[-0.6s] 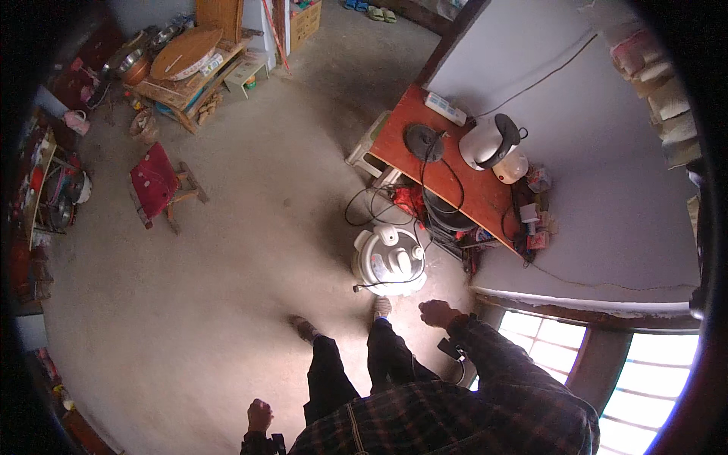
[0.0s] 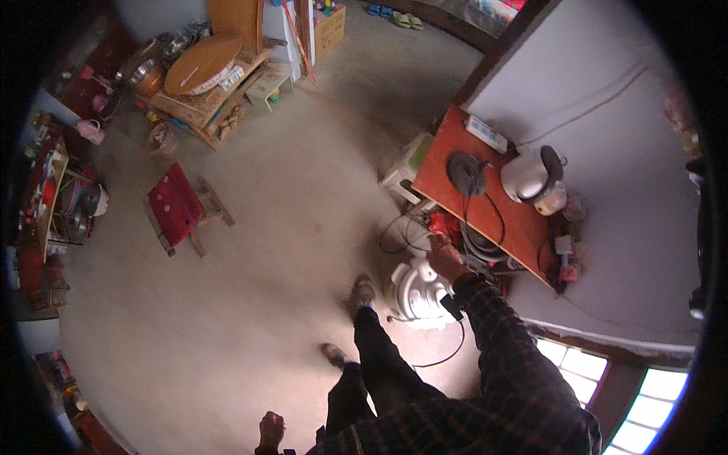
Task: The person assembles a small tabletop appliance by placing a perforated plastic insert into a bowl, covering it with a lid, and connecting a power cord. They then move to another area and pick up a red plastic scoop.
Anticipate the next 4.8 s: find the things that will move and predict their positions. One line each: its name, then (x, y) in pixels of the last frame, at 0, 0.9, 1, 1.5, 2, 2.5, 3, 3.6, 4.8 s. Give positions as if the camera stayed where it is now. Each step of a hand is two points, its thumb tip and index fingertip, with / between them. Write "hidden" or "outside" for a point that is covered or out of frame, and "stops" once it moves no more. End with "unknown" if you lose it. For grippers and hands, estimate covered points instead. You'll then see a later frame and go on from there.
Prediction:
left hand: (284, 424)/(278, 424) (270, 386)/(267, 389) (267, 389)/(262, 390) (232, 434)/(231, 435) (217, 411)/(217, 413) (191, 406)/(194, 411) (164, 382)/(167, 386) (132, 360)/(132, 364) (96, 312)/(98, 318)
right hand: (427, 254)/(429, 239) (453, 222)/(453, 215) (438, 234)/(438, 229) (343, 296)/(350, 290) (286, 257)/(292, 253) (228, 240)/(234, 236) (206, 234)/(210, 232) (169, 239)/(174, 234) (56, 205)/(58, 202)

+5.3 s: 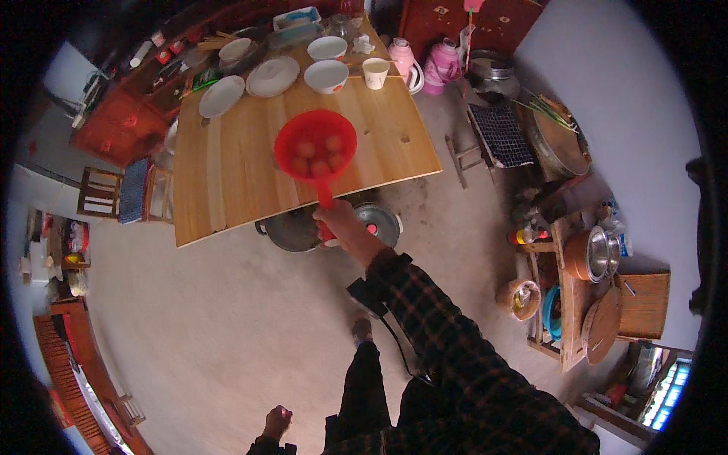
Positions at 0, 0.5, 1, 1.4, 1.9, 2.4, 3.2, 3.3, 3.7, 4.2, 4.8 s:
red plastic scoop: (315, 150) (387, 197) (503, 292) (527, 340) (531, 352) (510, 321) (450, 264) (440, 265) (388, 286) (255, 296) (200, 243)
handful of brown eggs: (315, 157) (388, 199) (507, 290) (529, 339) hidden hidden hidden hidden hidden (268, 286) (228, 247)
left hand: (290, 411)/(287, 414) (280, 383)/(274, 384) (299, 334)/(294, 331) (482, 342)/(492, 333) (504, 357)/(518, 333) (493, 317)/(494, 309) (439, 282)/(438, 267) (435, 286)/(437, 272) (405, 297)/(407, 281) (293, 304)/(300, 289) (246, 274)/(241, 256)
right hand: (312, 215)/(316, 216) (395, 274)/(398, 268) (470, 351)/(472, 349) (487, 389)/(489, 384) (492, 402)/(494, 398) (485, 382)/(489, 372) (468, 336)/(468, 326) (466, 337)/(467, 326) (444, 340)/(437, 325) (331, 344)/(335, 331) (265, 294)/(268, 280)

